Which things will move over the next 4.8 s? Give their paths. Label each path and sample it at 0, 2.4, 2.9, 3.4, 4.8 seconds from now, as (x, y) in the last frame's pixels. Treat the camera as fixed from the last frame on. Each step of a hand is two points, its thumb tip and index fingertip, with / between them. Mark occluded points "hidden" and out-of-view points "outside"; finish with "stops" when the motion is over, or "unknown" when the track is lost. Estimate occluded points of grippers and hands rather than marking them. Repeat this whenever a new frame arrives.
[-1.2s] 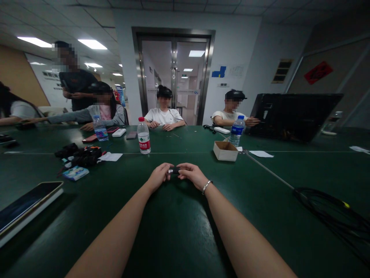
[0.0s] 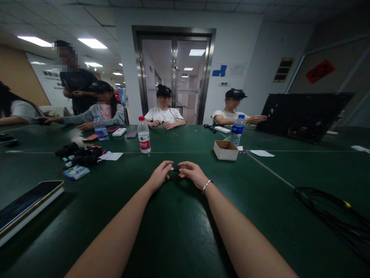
small black connector with metal tip: (176, 169) hidden (109, 207) (171, 171) (175, 166)

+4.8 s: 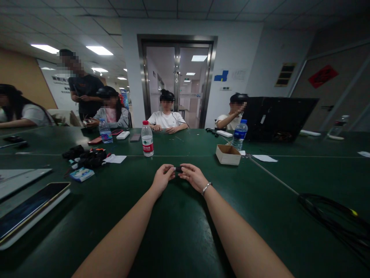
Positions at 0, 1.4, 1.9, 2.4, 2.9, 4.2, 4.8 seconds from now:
left hand: (174, 168)/(173, 167) (174, 165)/(172, 171) (176, 169)/(174, 166) (175, 166)/(173, 170) (174, 164)/(172, 173) (174, 165)/(173, 175) (178, 171)/(174, 166)

